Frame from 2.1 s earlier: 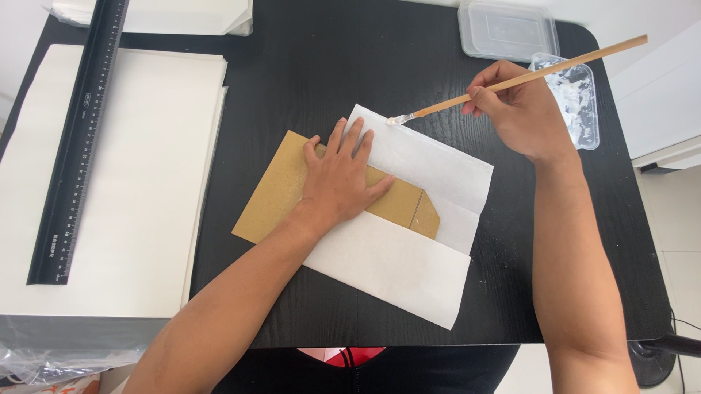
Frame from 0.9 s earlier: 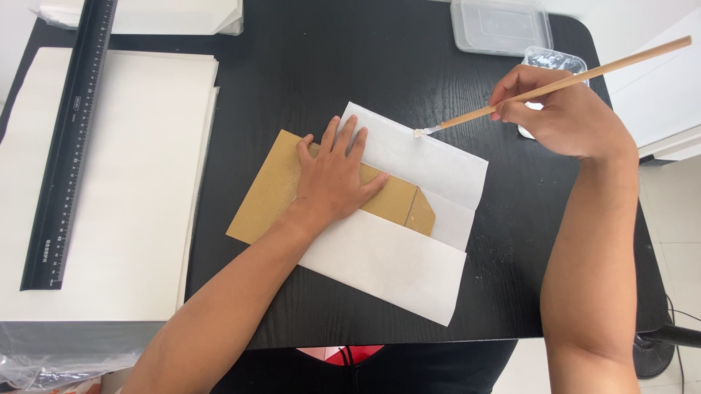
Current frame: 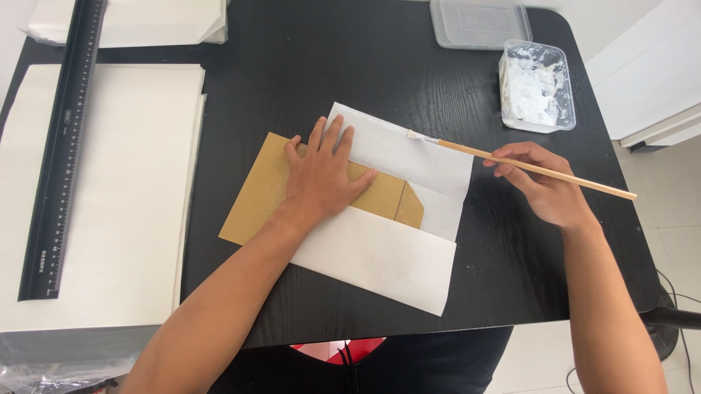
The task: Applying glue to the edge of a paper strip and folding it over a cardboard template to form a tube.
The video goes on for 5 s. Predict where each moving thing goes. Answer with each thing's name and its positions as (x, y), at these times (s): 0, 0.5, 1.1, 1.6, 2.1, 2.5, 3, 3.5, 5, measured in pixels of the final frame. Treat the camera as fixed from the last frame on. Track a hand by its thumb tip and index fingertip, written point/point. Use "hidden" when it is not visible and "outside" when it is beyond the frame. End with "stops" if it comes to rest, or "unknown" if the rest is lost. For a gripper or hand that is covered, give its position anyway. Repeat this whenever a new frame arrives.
wooden glue brush: (521, 165) (546, 180) (598, 195) (553, 76) (452, 80) (444, 87) (460, 86) (462, 87) (453, 82)
right hand: (502, 167)/(495, 158) (527, 180)/(519, 173) (571, 192)/(563, 185) (510, 72)/(520, 79) (404, 82)/(404, 82) (397, 87)/(399, 92) (411, 88)/(409, 92) (414, 90)/(410, 92) (406, 90)/(403, 82)

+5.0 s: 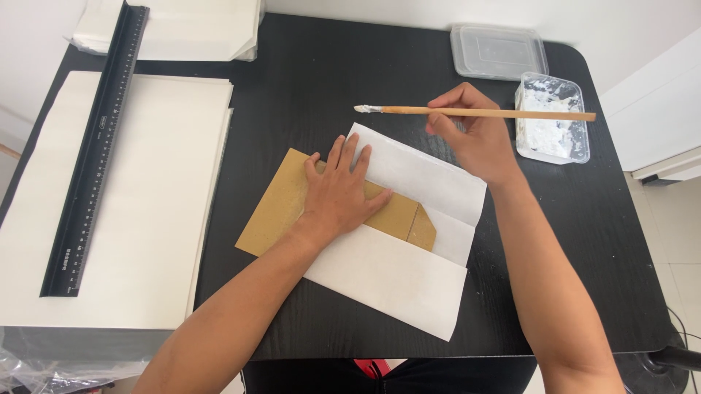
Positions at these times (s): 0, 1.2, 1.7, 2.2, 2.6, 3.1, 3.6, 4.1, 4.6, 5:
wooden glue brush: (475, 113) (471, 109) (504, 103) (503, 114) (511, 113) (541, 107) (546, 112) (500, 124) (535, 127) (558, 130)
right hand: (428, 116)/(427, 109) (424, 116)/(423, 119) (455, 115)/(452, 115) (454, 118)/(452, 121) (461, 125)/(458, 126) (489, 127)/(486, 125) (484, 124)/(483, 125) (448, 127)/(449, 128) (474, 133)/(478, 134) (502, 146)/(500, 149)

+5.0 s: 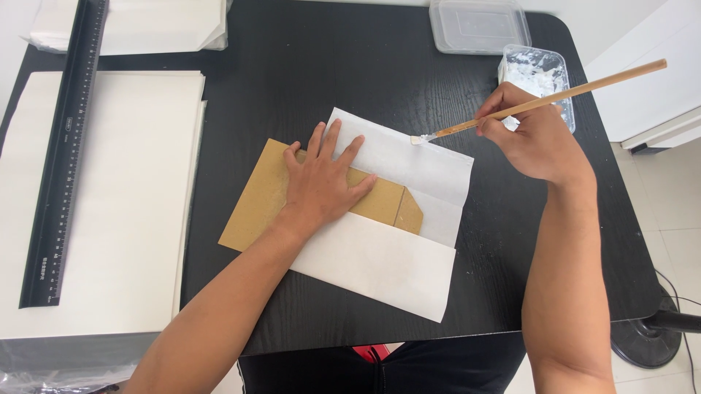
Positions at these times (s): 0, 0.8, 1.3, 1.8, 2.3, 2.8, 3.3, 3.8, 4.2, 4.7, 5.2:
wooden glue brush: (539, 102) (523, 106) (513, 109) (539, 114) (575, 127) (596, 141) (586, 128) (589, 131) (590, 137) (586, 122) (516, 110)
right hand: (484, 123)/(482, 126) (460, 117)/(453, 108) (457, 124)/(449, 118) (482, 131)/(477, 129) (520, 143)/(512, 141) (554, 155)/(545, 155) (526, 135)/(518, 135) (552, 144)/(543, 144) (553, 152)/(547, 150) (554, 134)/(545, 136) (467, 104)/(462, 114)

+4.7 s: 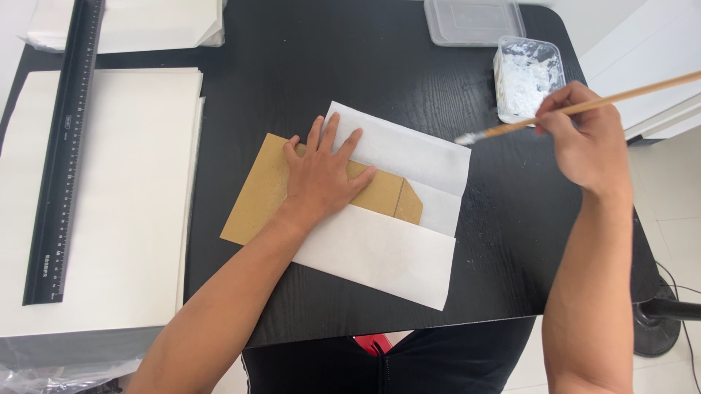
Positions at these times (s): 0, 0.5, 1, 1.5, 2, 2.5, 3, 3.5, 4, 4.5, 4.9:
wooden glue brush: (579, 107) (511, 97) (484, 107) (526, 118) (586, 135) (600, 138) (604, 137) (623, 104) (625, 88) (623, 60) (619, 71)
right hand: (549, 120)/(540, 122) (462, 92)/(458, 103) (439, 100)/(437, 110) (481, 110)/(476, 121) (537, 125)/(527, 138) (574, 128)/(562, 141) (567, 130)/(562, 140) (581, 101)/(580, 106) (582, 96)/(576, 94) (583, 78)/(583, 75) (608, 83)/(604, 72)

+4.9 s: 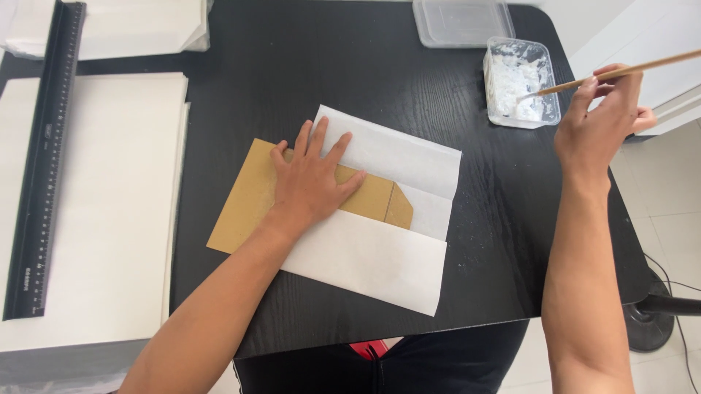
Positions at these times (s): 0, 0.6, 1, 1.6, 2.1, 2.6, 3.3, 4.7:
wooden glue brush: (609, 74) (599, 100) (575, 105) (578, 104) (580, 106) (604, 98) (594, 102) (578, 107)
right hand: (598, 87)/(594, 75) (600, 106)/(597, 100) (565, 114)/(560, 108) (560, 111)/(557, 108) (579, 109)/(580, 103) (595, 102)/(592, 97) (572, 104)/(571, 101) (547, 111)/(547, 116)

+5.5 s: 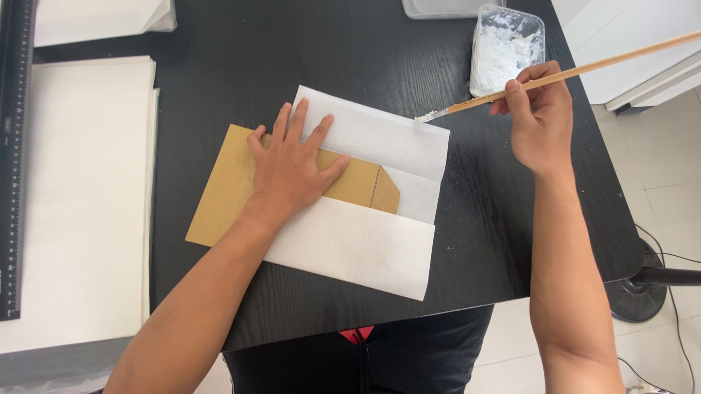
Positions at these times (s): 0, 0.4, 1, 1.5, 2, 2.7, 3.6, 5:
wooden glue brush: (559, 77) (562, 79) (573, 75) (573, 77) (601, 70) (536, 118) stops
folded white paper sheet: (356, 193) (356, 193) (356, 193) (356, 193) (356, 193) (356, 193) (359, 210) (356, 208)
left hand: (347, 155)/(328, 119) (345, 155)/(329, 119) (345, 154)/(328, 118) (345, 155)/(328, 118) (345, 156)/(328, 120) (349, 155)/(325, 157) (347, 159)/(335, 164) (300, 278)/(304, 249)
right hand: (513, 79)/(515, 87) (538, 76)/(539, 82) (537, 83)/(540, 90) (541, 84)/(543, 87) (613, 61)/(608, 66) (564, 121)/(565, 77) (322, 290)/(308, 230) (470, 224)/(461, 206)

